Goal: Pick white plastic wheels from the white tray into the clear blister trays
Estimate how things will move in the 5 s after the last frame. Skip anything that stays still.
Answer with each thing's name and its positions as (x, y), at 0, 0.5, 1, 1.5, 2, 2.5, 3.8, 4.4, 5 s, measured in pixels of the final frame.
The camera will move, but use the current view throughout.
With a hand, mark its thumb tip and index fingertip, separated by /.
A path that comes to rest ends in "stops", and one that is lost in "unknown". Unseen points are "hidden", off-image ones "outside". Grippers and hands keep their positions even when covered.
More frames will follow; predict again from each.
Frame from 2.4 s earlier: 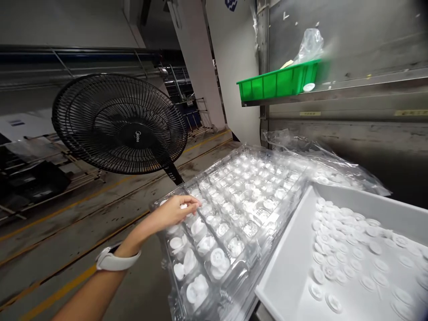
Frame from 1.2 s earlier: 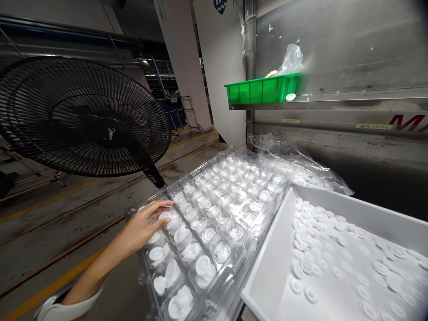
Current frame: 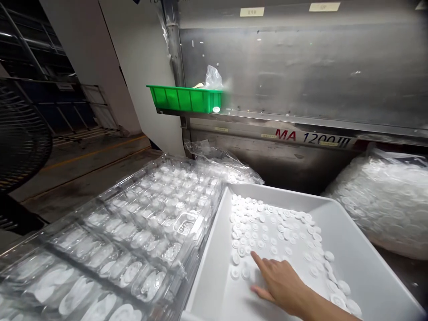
bunch of white plastic wheels: hidden (229, 261) (250, 260) (262, 275) (262, 270) (262, 267) stops
right hand: (253, 284)/(254, 264) (230, 275)/(231, 264) (247, 270)/(252, 268) (264, 286)/(263, 282) (266, 261)/(260, 257) (269, 249)/(272, 262) (275, 273)/(268, 256) (277, 269)/(271, 246) (280, 266)/(274, 249)

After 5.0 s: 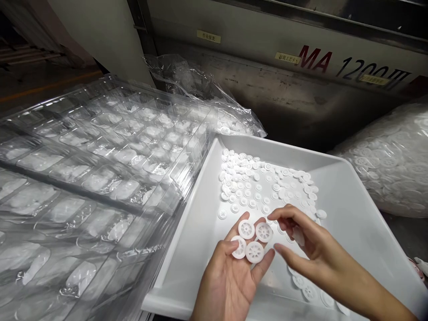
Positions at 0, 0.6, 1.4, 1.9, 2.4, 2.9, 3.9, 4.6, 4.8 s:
left hand: (238, 233)/(245, 216) (240, 236)/(250, 216) (238, 234)/(242, 215) (238, 237)/(247, 215) (233, 237)/(241, 213) (229, 233)/(236, 210) (227, 241)/(242, 212) stops
right hand: (278, 245)/(274, 224) (277, 247)/(269, 220) (266, 262)/(256, 237) (271, 265)/(257, 254) (279, 285)/(256, 263) (276, 278)/(258, 267) (291, 270)/(281, 284) (287, 249)/(278, 236) (281, 248)/(274, 227)

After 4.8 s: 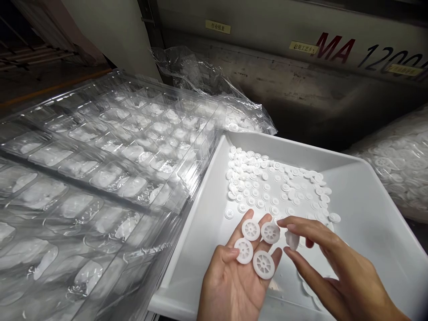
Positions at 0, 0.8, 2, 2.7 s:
bunch of white plastic wheels: (257, 244) (274, 259) (295, 228) (292, 285)
left hand: (238, 242)/(251, 214) (258, 252)/(276, 224) (302, 275)/(300, 228) (270, 252)/(281, 232)
right hand: (296, 255)/(289, 232) (287, 243)/(287, 208) (309, 226)/(282, 205) (308, 262)/(295, 250)

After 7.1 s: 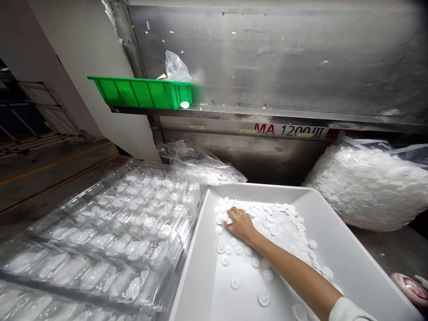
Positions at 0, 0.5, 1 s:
bunch of white plastic wheels: (229, 219) (276, 221) (253, 295)
right hand: (226, 221)/(227, 213) (256, 220)/(256, 215) (240, 312)/(239, 279)

